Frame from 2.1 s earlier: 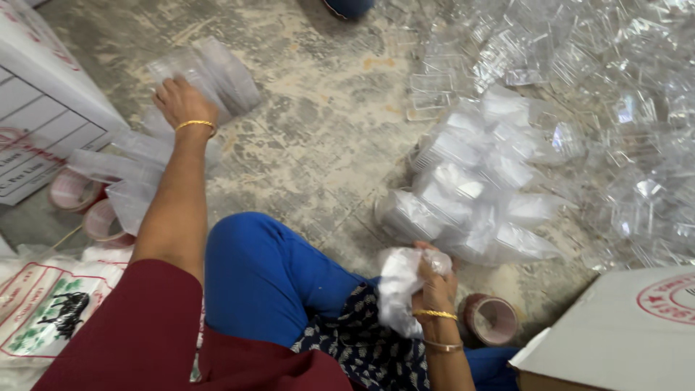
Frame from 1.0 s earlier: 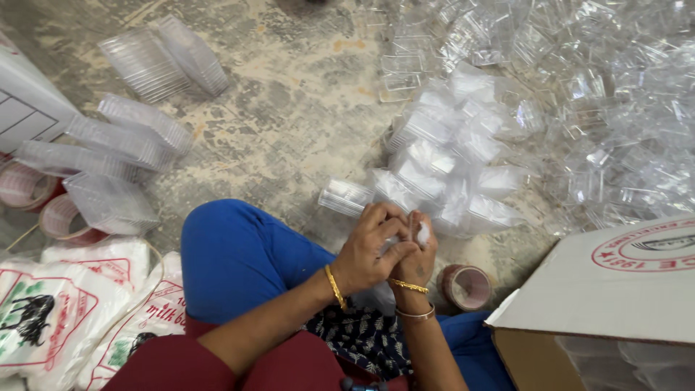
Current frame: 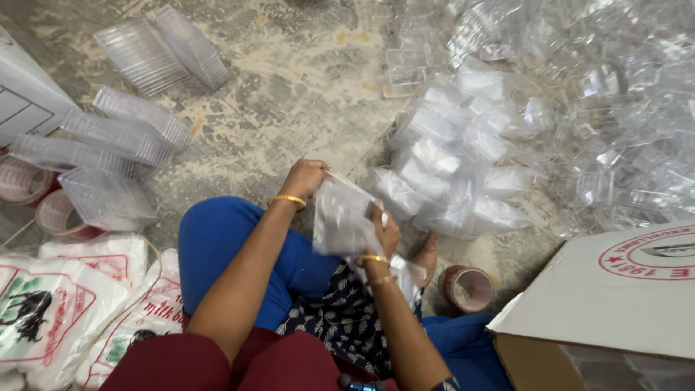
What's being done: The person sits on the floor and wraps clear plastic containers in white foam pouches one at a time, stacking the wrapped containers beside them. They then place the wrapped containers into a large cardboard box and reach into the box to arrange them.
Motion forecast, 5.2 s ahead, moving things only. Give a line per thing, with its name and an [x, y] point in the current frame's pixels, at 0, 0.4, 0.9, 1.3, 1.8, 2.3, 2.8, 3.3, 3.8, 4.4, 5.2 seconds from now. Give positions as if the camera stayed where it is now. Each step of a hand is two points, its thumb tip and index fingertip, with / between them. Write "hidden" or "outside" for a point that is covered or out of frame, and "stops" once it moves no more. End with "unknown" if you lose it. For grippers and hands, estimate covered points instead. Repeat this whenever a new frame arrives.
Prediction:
stack of clear plastic containers: [345, 198] [345, 202] [396, 125] stops
stack of clear plastic containers: [192, 48] [192, 48] [192, 48] [192, 48] [196, 40] [353, 206] [350, 212] [350, 212] [350, 212] [346, 218] [347, 187]
bunch of thin plastic pouches: [400, 272] [406, 265] [382, 259] [385, 265] [395, 268] [392, 270] [380, 293] [398, 318] [412, 283] [362, 280] [378, 268]
thin plastic pouch: [345, 215] [344, 205] [395, 128] stops
thin plastic pouch: hidden hidden hidden hidden hidden hidden [388, 276] [361, 289] [349, 227] [350, 220] [349, 189]
left hand: [324, 173]/[329, 173] [318, 171]/[317, 174] [369, 140]/[371, 138] [252, 55]/[220, 19] [212, 43]/[184, 4] [349, 210]/[353, 186] [375, 228]/[381, 238] [326, 218]/[325, 216] [321, 188]/[326, 181] [319, 198]/[322, 195] [317, 168]/[319, 167]
right hand: [376, 210]/[377, 212] [364, 217]/[377, 200] [384, 237]/[389, 234] [408, 232]/[412, 224] [408, 240]/[407, 232] [413, 233]/[411, 232] [415, 240]/[412, 236] [397, 259]/[404, 261] [376, 225]/[378, 210] [374, 230]/[371, 230] [375, 230]/[387, 217]

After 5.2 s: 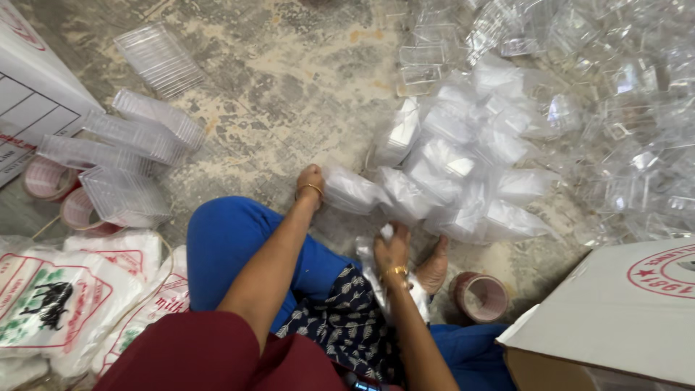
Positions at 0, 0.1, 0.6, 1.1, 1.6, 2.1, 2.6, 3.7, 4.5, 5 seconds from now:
stack of clear plastic containers: [351, 190] [355, 185] [378, 174] stops
stack of clear plastic containers: [159, 118] [159, 118] [159, 118] [159, 119] [159, 119] [179, 120] [368, 241] [356, 242] stops
bunch of thin plastic pouches: [382, 274] [384, 272] [385, 286] [374, 294] [374, 302] [371, 299] [370, 302] [421, 318] [405, 348] [359, 342]
thin plastic pouch: [353, 192] [357, 187] [375, 177] stops
crumpled thin plastic pouch: hidden hidden hidden hidden hidden hidden hidden hidden [379, 259] [371, 289]
left hand: [323, 170]/[325, 169] [329, 160]/[333, 159] [359, 123]/[359, 109] [180, 136]/[150, 98] [168, 120]/[126, 93] [178, 131]/[159, 98] [349, 243]/[372, 225] [266, 165]/[269, 160] [335, 254]/[340, 252] [328, 312]/[348, 298]
right hand: [380, 235]/[392, 221] [381, 246]/[393, 228] [400, 248]/[404, 244] [393, 243]/[393, 237] [398, 250]/[408, 244] [398, 243]/[402, 241] [408, 249]/[402, 254] [446, 253]/[450, 262] [418, 308]/[428, 313] [374, 295]/[372, 271]

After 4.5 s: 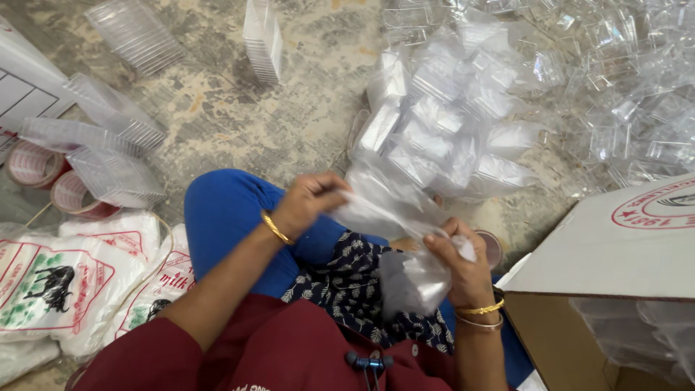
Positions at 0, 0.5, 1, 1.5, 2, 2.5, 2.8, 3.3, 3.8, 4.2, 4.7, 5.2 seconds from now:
stack of clear plastic containers: [363, 188] [363, 188] [363, 188] [363, 188] [363, 188] [363, 188] [363, 188] [363, 188] [363, 188] [363, 188] [365, 192] [383, 150]
bunch of thin plastic pouches: [417, 277] [374, 276] [378, 274] [366, 265] [365, 259] [375, 255] [370, 252] [373, 248] [367, 256] [383, 269] [405, 263] [393, 254]
crumpled thin plastic pouch: [386, 204] [388, 228] [58, 161] [47, 140] [73, 196] stops
thin plastic pouch: hidden hidden hidden hidden hidden hidden hidden hidden [363, 234] [364, 247] [365, 193] [384, 150]
left hand: [345, 200]/[349, 198] [345, 247]/[363, 230] [47, 193]/[24, 167] [32, 138]/[13, 129] [375, 211]/[357, 221] [393, 226]/[388, 221] [386, 220]/[381, 200] [390, 208]/[386, 209] [358, 192]/[364, 210] [337, 192]/[334, 182] [338, 163]/[337, 166] [361, 128]/[353, 125]
right hand: [427, 240]/[436, 244] [383, 238]/[379, 217] [383, 223]/[393, 201] [389, 227]/[410, 197] [404, 219]/[405, 216] [414, 212]/[412, 216] [411, 216]/[415, 214] [407, 213]/[420, 215] [408, 209]/[424, 197] [415, 217]/[418, 226] [388, 206]/[392, 205] [395, 211]/[421, 194]

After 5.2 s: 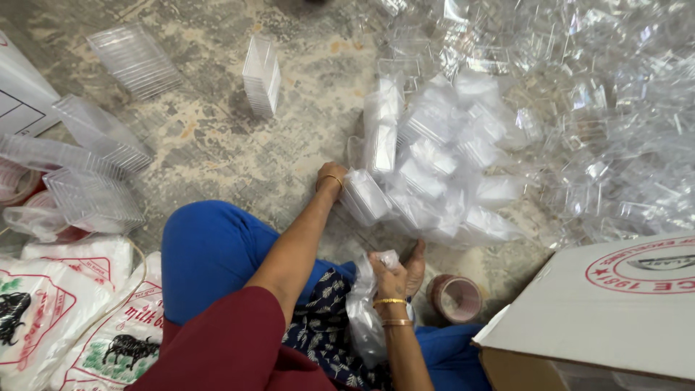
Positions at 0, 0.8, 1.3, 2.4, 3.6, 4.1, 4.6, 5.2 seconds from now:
stack of clear plastic containers: [262, 76] [284, 168] [334, 241] [343, 234] [352, 208] stops
stack of clear plastic containers: [102, 134] [102, 134] [102, 134] [102, 134] [90, 131] [170, 137] [280, 180] [280, 180]
bunch of thin plastic pouches: [369, 302] [372, 309] [362, 316] [370, 309] [352, 302] [337, 305] [300, 273] [299, 256]
left hand: [346, 169]/[338, 165] [264, 179]/[273, 144] [393, 291]/[385, 263] [320, 209]/[320, 206] [106, 125]/[63, 108] [176, 151]/[150, 112] [315, 211]/[308, 200] [303, 199]/[303, 205]
right hand: [374, 257]/[401, 241] [391, 254]/[396, 253] [407, 257]/[396, 267] [366, 242]/[371, 249] [369, 258]/[410, 236] [407, 243]/[363, 238] [328, 208]/[323, 212] [326, 203]/[331, 197]

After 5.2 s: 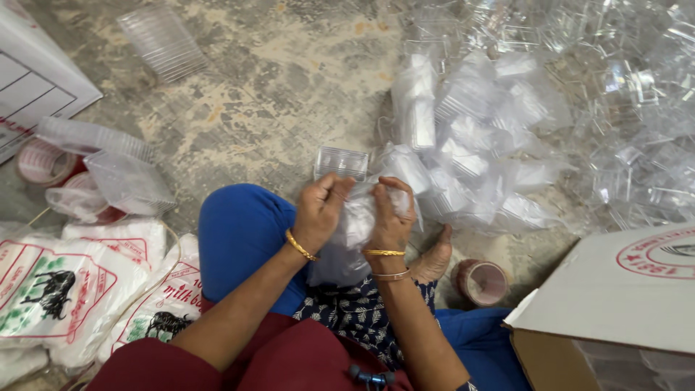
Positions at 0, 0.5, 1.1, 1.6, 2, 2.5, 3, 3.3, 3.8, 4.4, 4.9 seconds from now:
stack of clear plastic containers: [342, 164] [342, 164] [342, 164] [320, 160] [312, 161] [396, 117] [371, 105] stops
stack of clear plastic containers: [162, 42] [162, 42] [162, 42] [162, 42] [162, 42] [162, 42] [173, 31] [204, 68] [297, 139] [297, 139] [311, 143]
bunch of thin plastic pouches: [350, 239] [340, 246] [394, 234] [357, 236] [379, 241] [350, 242] [353, 242] [357, 246] [347, 229] [341, 284] [336, 222]
thin plastic pouch: hidden [339, 220] [349, 192] [329, 158] [316, 159] [397, 116] [367, 104] stops
thin plastic pouch: hidden hidden hidden hidden hidden hidden hidden hidden hidden [305, 224] [314, 144]
left hand: [354, 184]/[351, 190] [325, 168]/[333, 184] [289, 145]/[291, 134] [297, 139]/[297, 145] [304, 160]/[302, 161] [371, 115]/[370, 114] [185, 34]/outside [203, 75]/[192, 53] [351, 172]/[350, 161] [287, 153]/[290, 158] [287, 119]/[289, 107]
right hand: [376, 189]/[380, 182] [377, 180]/[366, 189] [348, 166]/[361, 160] [341, 161]/[344, 179] [335, 186]/[338, 188] [348, 214]/[350, 217] [360, 213]/[364, 206] [369, 202]/[377, 194] [363, 175]/[363, 180] [356, 194]/[355, 196] [341, 143]/[343, 150]

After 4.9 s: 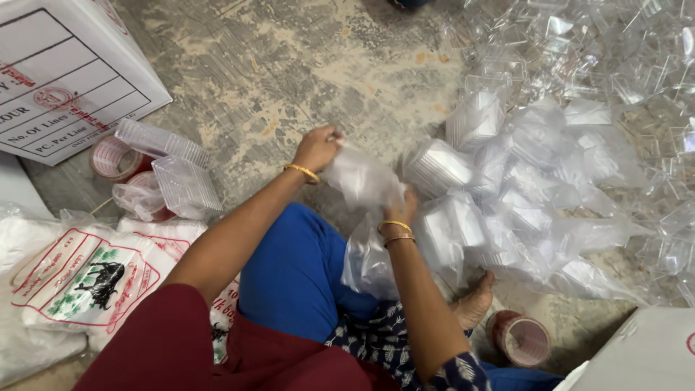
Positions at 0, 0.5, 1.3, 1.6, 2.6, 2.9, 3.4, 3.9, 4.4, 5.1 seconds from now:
stack of clear plastic containers: [358, 176] [391, 163] [417, 179] stops
stack of clear plastic containers: [186, 187] [186, 187] [206, 175] [359, 185] [355, 185] [355, 185] [355, 185] [339, 187] [376, 153] [395, 151]
bunch of thin plastic pouches: [371, 258] [374, 261] [389, 284] [392, 282] [392, 281] [384, 280] [420, 278] [402, 264] [382, 240] [384, 274]
thin plastic pouch: [363, 179] [391, 165] [416, 180] stops
thin plastic pouch: hidden hidden hidden hidden hidden [376, 261] [354, 219] [341, 190] [376, 155] [392, 153]
left hand: [337, 149]/[341, 136] [367, 157]/[363, 157] [228, 191]/[189, 163] [340, 186]/[352, 152] [408, 242]/[397, 232] [359, 204]/[363, 214] [321, 187]/[324, 174] [329, 170]/[330, 173] [362, 139]/[361, 138] [190, 148]/[155, 122]
right hand: [388, 179]/[388, 186] [373, 211]/[386, 199] [408, 222]/[403, 209] [417, 227]/[419, 213] [422, 211]/[420, 215] [410, 213]/[394, 222] [401, 206]/[406, 203] [363, 201]/[366, 204] [362, 230]/[371, 225] [391, 223]/[392, 221]

